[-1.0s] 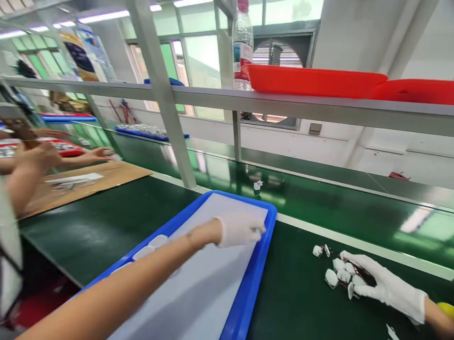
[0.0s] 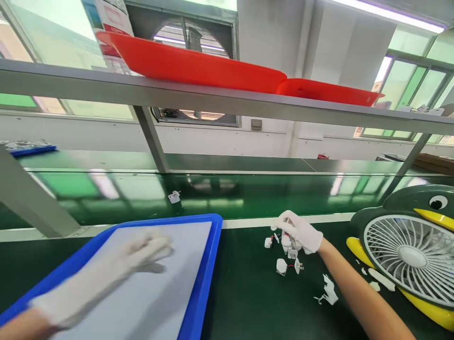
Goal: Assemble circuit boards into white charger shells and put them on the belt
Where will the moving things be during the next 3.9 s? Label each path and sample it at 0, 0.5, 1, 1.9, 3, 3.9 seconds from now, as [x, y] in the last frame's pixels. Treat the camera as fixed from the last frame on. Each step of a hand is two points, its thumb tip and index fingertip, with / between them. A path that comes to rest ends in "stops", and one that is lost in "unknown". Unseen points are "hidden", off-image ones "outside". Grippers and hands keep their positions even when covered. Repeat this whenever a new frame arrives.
circuit board with wired plug cap: [278, 225] [268, 226] [257, 227] [241, 234] hidden [238, 229]
right hand: [276, 223]/[278, 227] [257, 262]/[250, 253] [256, 237]/[252, 219] [254, 242]/[236, 225] [252, 251]/[235, 224] [245, 257]/[242, 234]

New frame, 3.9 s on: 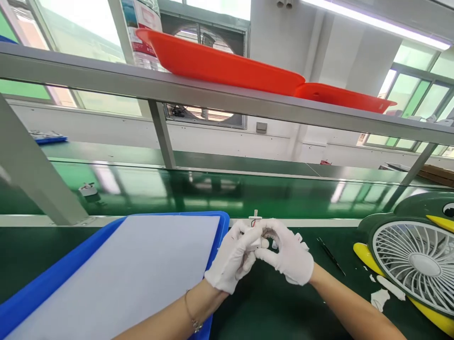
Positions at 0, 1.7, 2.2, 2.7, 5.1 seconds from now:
white charger shell: [253, 242] [289, 207] stops
white charger shell: hidden [26, 339] [103, 290] [142, 266] [248, 283]
circuit board with wired plug cap: [254, 225] [288, 203] stops
circuit board with wired plug cap: hidden [275, 242] [281, 223] [282, 226] [267, 263]
right hand: [257, 254]/[255, 231] [279, 250]/[275, 243] [278, 219]/[283, 216] [280, 219]/[274, 218] [267, 252]/[262, 214]

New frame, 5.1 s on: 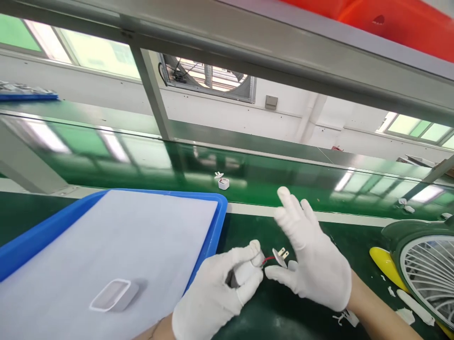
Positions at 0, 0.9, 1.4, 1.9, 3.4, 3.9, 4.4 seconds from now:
white charger shell: [245, 272] [245, 298] [240, 322] [247, 304] hidden [304, 188] [304, 188]
circuit board with wired plug cap: [268, 259] [260, 302] [258, 329] [264, 318] hidden [303, 183] [303, 183]
circuit board with wired plug cap: [406, 205] [406, 205] [406, 205] [406, 205] [406, 205] [361, 186] [330, 172]
left hand: [256, 268]/[263, 256] [266, 291]/[252, 265] [272, 302]/[271, 295] [269, 292]/[260, 244] unknown

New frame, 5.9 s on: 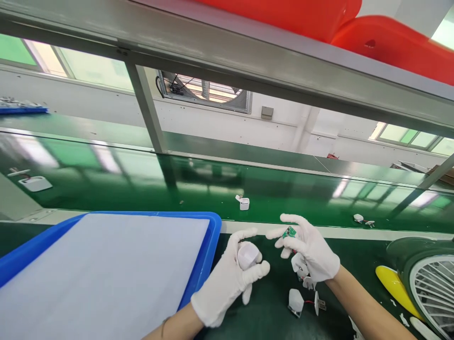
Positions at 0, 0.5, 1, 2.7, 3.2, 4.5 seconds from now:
white charger shell: [248, 255] [258, 263] [259, 272] hidden [245, 243] hidden
circuit board with wired plug cap: [289, 233] [287, 243] [279, 268] [289, 278] [245, 229] hidden
circuit board with wired plug cap: [361, 219] [361, 219] [361, 219] [361, 219] [361, 219] [269, 213]
left hand: [268, 261]/[256, 237] [266, 269]/[265, 243] [265, 280]/[263, 254] [271, 287]/[291, 279] [255, 243]/[245, 235] unknown
right hand: [281, 233]/[280, 218] [281, 253]/[277, 218] [277, 273]/[267, 272] [277, 283]/[271, 264] [256, 268]/[256, 225] [262, 220]/[262, 212]

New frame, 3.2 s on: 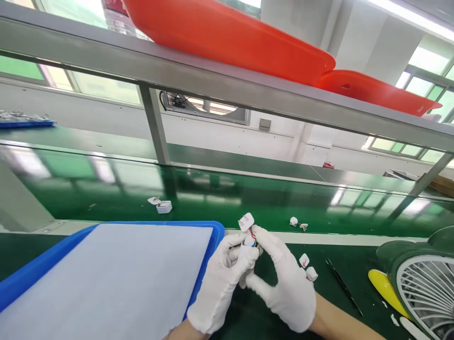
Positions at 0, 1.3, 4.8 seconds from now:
circuit board with wired plug cap: [297, 223] [268, 222] hidden
right hand: [258, 271]/[258, 231] [262, 229]/[261, 221] [247, 311]/[236, 281]

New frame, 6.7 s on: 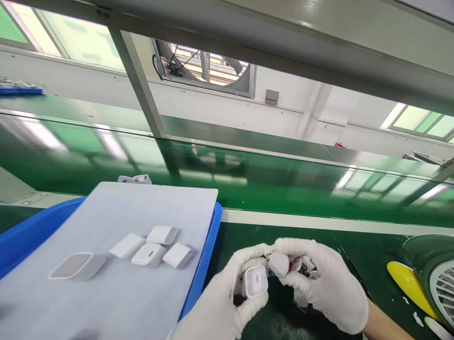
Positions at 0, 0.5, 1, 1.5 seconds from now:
white charger shell: [255, 281] [251, 289] [252, 295] hidden
circuit board with wired plug cap: [287, 273] [276, 286] [271, 291] hidden
left hand: [268, 289]/[267, 259] [259, 291]/[266, 266] [254, 295]/[259, 290] unknown

